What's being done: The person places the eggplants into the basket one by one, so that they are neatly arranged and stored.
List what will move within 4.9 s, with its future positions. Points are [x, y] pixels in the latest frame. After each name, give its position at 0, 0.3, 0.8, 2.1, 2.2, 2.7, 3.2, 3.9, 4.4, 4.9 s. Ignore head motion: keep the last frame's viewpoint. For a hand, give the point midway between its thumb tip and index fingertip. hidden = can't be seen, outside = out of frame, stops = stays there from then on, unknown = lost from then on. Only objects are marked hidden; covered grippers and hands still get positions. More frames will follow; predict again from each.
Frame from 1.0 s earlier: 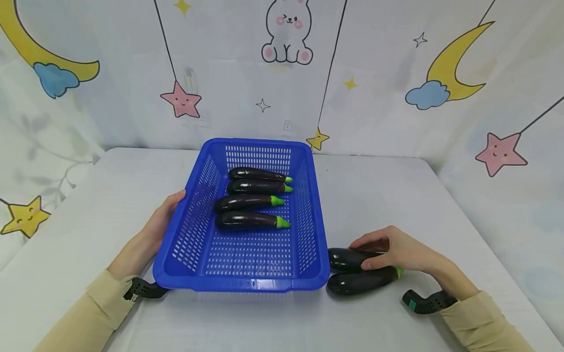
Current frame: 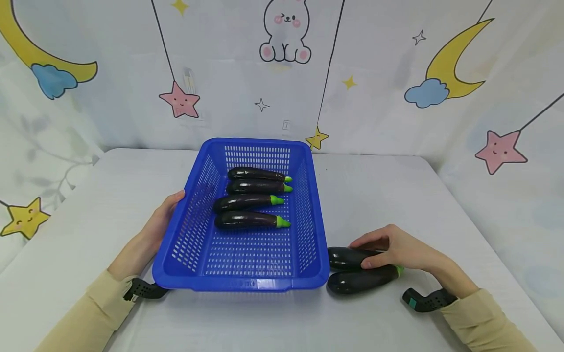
dark purple eggplant with green stem: [357, 258] [357, 258] [357, 258] [357, 258] [357, 258] [357, 258] [357, 258] [362, 251] [369, 246] [367, 240]

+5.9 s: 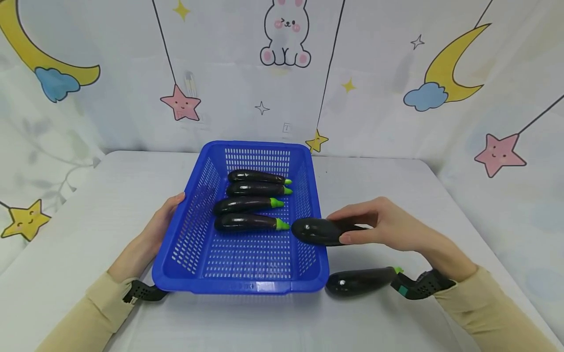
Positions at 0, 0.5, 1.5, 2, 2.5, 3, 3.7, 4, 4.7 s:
dark purple eggplant with green stem: [328, 233] [309, 231] [252, 203] [236, 206] [232, 219] [240, 233] [248, 238] stops
right hand: [338, 231] [317, 229] [259, 202] [241, 205] [235, 219] [240, 232] [249, 237] [250, 236] [249, 231]

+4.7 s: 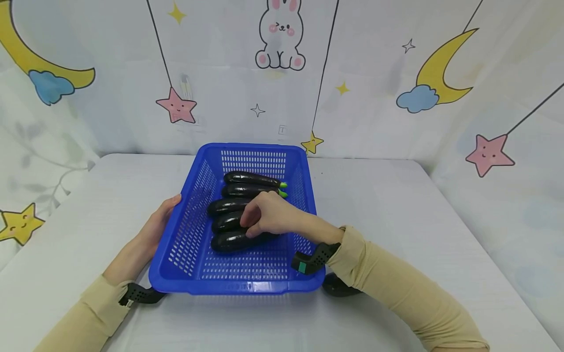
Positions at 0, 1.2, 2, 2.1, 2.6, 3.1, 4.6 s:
dark purple eggplant with green stem: [347, 287] [347, 287] [347, 287] [347, 287] [347, 287] [347, 287] [356, 280]
right hand: [245, 232] [253, 221] [305, 232] [312, 232] [338, 245] [344, 263] [346, 283]

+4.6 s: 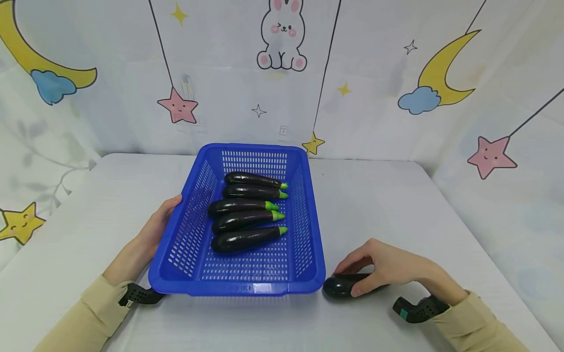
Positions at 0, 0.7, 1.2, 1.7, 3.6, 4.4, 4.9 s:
dark purple eggplant with green stem: [358, 284] [360, 280] [362, 276] [370, 259] [250, 223] [242, 240] [243, 257]
right hand: [347, 284] [348, 280] [353, 274] [360, 259] [237, 224] [217, 241] [219, 260]

